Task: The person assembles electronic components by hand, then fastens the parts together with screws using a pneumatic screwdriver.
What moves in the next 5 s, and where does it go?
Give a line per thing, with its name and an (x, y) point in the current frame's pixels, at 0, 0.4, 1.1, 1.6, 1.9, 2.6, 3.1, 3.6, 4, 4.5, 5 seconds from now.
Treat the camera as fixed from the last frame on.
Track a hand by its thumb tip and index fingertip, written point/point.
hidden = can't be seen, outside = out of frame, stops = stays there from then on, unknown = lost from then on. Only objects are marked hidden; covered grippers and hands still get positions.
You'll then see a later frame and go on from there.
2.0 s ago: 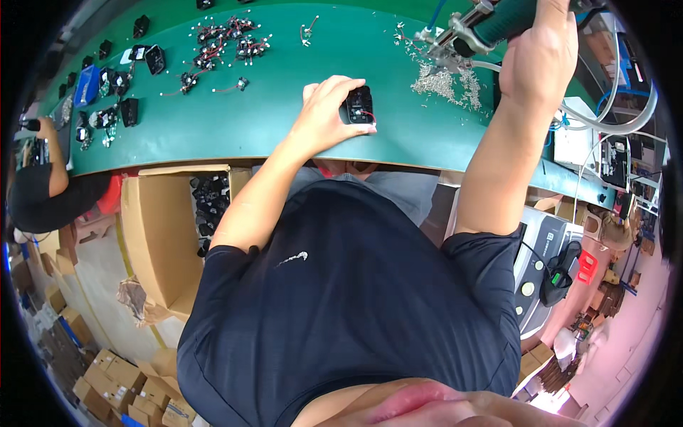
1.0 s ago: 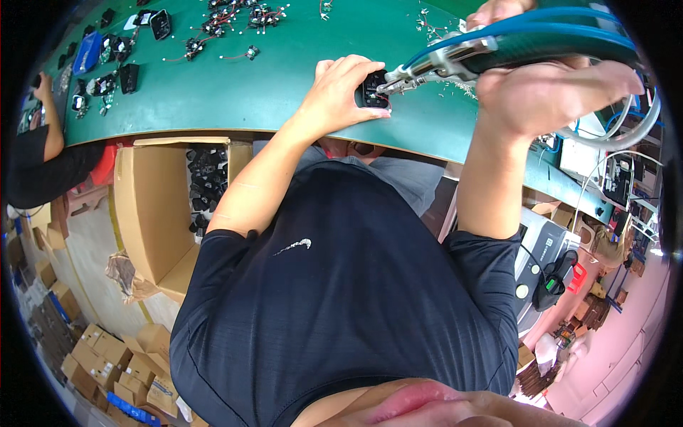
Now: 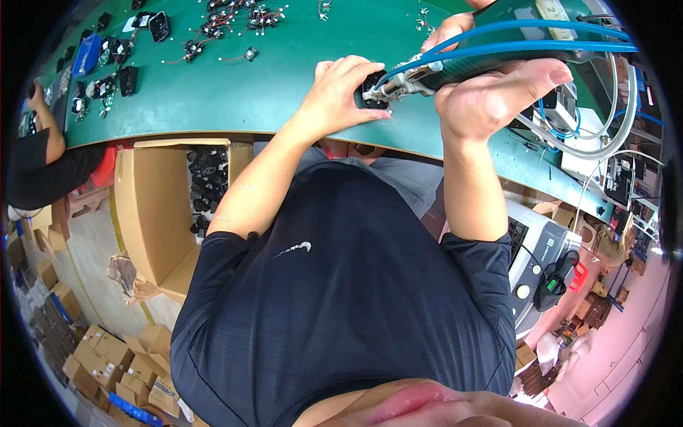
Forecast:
green pneumatic screwdriver: (491, 53) (494, 54) (519, 55) (479, 41) (472, 44) (550, 77) (585, 13) stops
black plastic housing: (370, 92) (371, 92) (371, 93) (373, 98) (372, 96) outside outside stops
black plastic housing: (128, 80) (128, 80) (128, 80) (128, 80) (128, 80) (128, 80) (127, 77) (136, 85) (275, 98) (357, 108) (365, 114)
small wired circuit board: (251, 54) (251, 54) (251, 54) (251, 54) (251, 54) (251, 54) (251, 54) (300, 76) (358, 123) stops
left hand: (385, 118)/(382, 68) (385, 119)/(382, 69) (383, 120)/(383, 70) (383, 121)/(380, 73) (383, 120)/(381, 72) outside (146, 65)/(123, 57) (157, 78)/(137, 63) (264, 109)/(279, 74) (356, 136)/(360, 77) (360, 136)/(376, 84)
right hand: (593, 98)/outside (592, 107)/outside (642, 133)/outside (585, 77)/outside (547, 80)/outside (580, 94)/(555, 33) (319, 64)/(323, 42) (295, 83)/(297, 75) (361, 129)/(362, 120) (368, 132)/(370, 122) (368, 129)/(368, 121)

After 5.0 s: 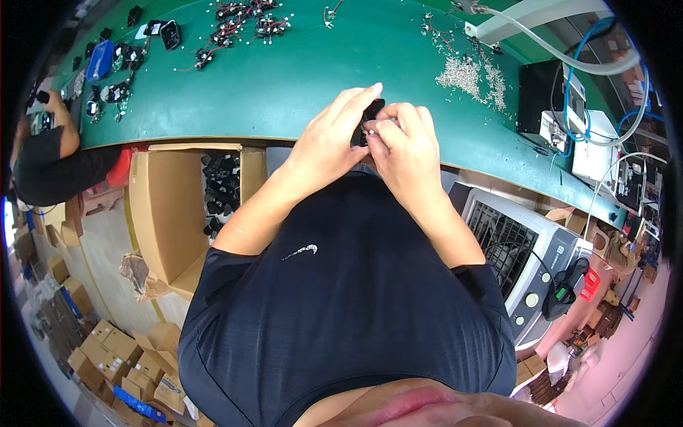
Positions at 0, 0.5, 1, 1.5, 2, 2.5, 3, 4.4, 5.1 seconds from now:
green pneumatic screwdriver: (581, 5) (581, 5) (539, 63) (536, 40) (527, 51) (478, 58) (477, 56) (464, 41) (456, 41)
black plastic housing: (368, 121) (369, 116) (377, 81) (378, 84) (382, 86) (380, 89) (380, 89) (378, 95) (378, 96)
small wired circuit board: (366, 130) (369, 124) (375, 88) (379, 92) (382, 94) hidden hidden hidden hidden
left hand: (366, 142)/(380, 91) (367, 137)/(386, 95) (380, 105)/(376, 58) (387, 108)/(381, 60) (388, 110)/(385, 64) stops
right hand: (374, 135)/(373, 128) (373, 132)/(378, 129) (612, 65)/(574, 21) unknown

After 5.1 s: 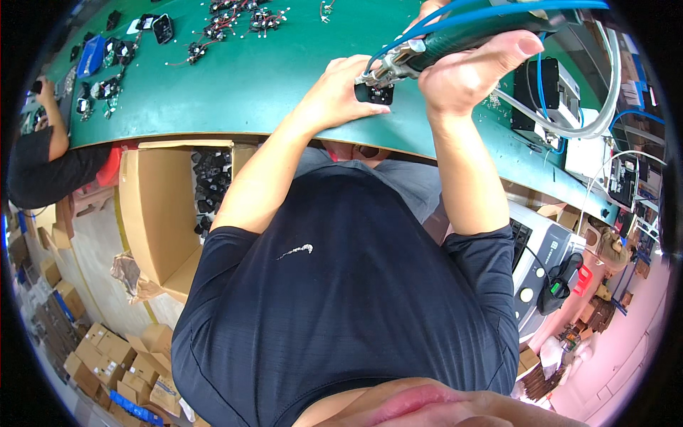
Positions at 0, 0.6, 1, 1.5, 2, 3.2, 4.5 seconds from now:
green pneumatic screwdriver: (459, 37) (560, 60) (577, 39) hidden hidden hidden hidden
black plastic housing: (375, 91) outside outside stops
black plastic housing: (163, 29) (163, 29) (163, 29) (167, 32) (181, 128) (299, 109) (307, 114)
small wired circuit board: hidden hidden hidden (205, 48) (239, 58) (348, 71) (391, 127)
small wired circuit board: hidden hidden hidden hidden (241, 60) (354, 75) (354, 44)
left hand: (383, 110)/(380, 64) outside outside (184, 39)/(166, 22) (183, 142)/(177, 112) (312, 126)/(296, 82) (320, 131)/(305, 83)
right hand: (550, 60)/outside (579, 50)/(583, 26) (568, 60)/(607, 65) (218, 51)/(210, 45) (248, 53)/(237, 49) (341, 81)/(347, 63) (401, 127)/(385, 120)

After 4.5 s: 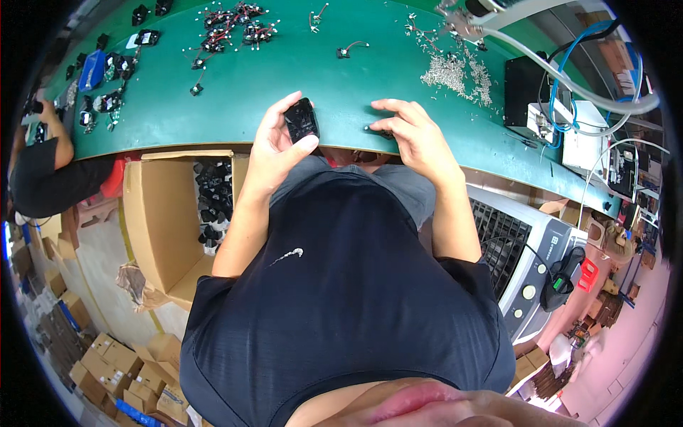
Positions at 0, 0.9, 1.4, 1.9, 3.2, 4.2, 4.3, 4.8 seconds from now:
green pneumatic screwdriver: outside outside outside outside (464, 48) (474, 38) (458, 42) (448, 46)
black plastic housing: (301, 122) (340, 114) (351, 114) (362, 107) (371, 92) stops
small wired circuit board: (384, 131) (375, 120) (352, 123) (358, 114) (372, 101) stops
left hand: (314, 138)/(299, 93) (351, 138)/(349, 86) (355, 134)/(362, 84) (360, 124)/(367, 82) (379, 117)/(373, 67) stops
right hand: (394, 131)/(378, 125) (379, 128)/(380, 122) (357, 128)/(359, 122) (362, 120)/(367, 114) (570, 67)/outside (592, 72)/outside (535, 54)/outside (521, 56)/outside

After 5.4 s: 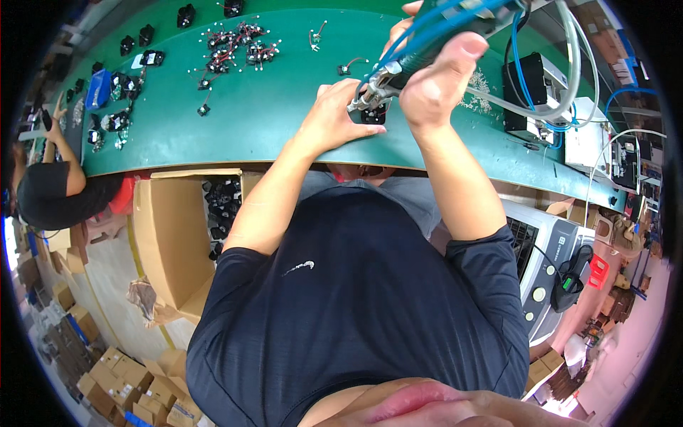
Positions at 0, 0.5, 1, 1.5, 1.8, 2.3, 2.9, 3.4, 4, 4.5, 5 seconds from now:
green pneumatic screwdriver: (429, 48) (547, 39) (505, 1) stops
black plastic housing: (371, 110) outside (252, 0) stops
left hand: (381, 135)/(371, 89) (311, 15)/outside (232, 119)/(221, 108) (273, 241)/(266, 232) (256, 241)/(258, 231) (228, 219)/(221, 225) (242, 210)/(234, 218) (254, 230)/(248, 237) (269, 223)/(273, 227) (277, 214)/(276, 219) (298, 210)/(267, 219)
right hand: (495, 53)/outside (563, 45)/(540, 21) (495, 107)/(520, 79) (261, 198)/(257, 196) (275, 185)/(272, 188) (269, 204)/(272, 179) (244, 190)/(263, 174) (254, 199)/(266, 176) (266, 206)/(277, 184) (263, 207)/(276, 196) (289, 214)/(275, 194)

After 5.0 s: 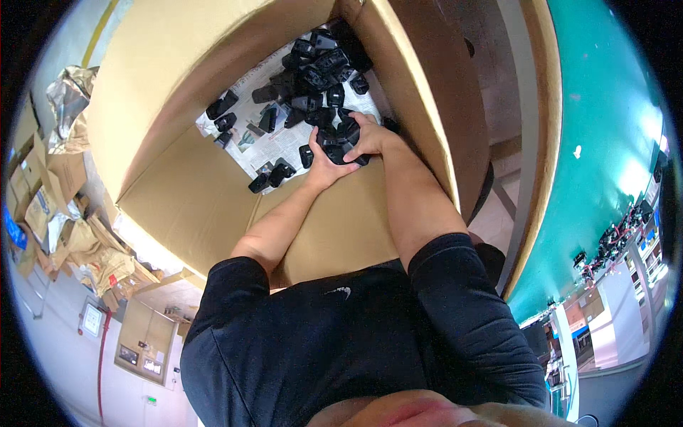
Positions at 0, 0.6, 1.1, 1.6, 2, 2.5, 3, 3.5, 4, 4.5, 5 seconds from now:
bunch of black plastic housings: (339, 141) (335, 136) (337, 137) (315, 119) (654, 220) (641, 121) (627, 157) stops
black plastic housing: hidden hidden hidden hidden hidden hidden hidden hidden (583, 288) (538, 309) (520, 300)
small wired circuit board: (585, 257) (585, 257) (585, 257) (585, 257) (585, 257) (585, 257) (576, 253) (568, 249) (520, 303) (502, 322) (518, 326)
left hand: (355, 167)/(314, 127) (355, 161)/(310, 124) (357, 163)/(313, 123) (343, 153)/(274, 97) unknown
right hand: (347, 164)/(348, 114) (338, 155)/(345, 116) (344, 157)/(350, 118) (329, 161)/(330, 81) unknown

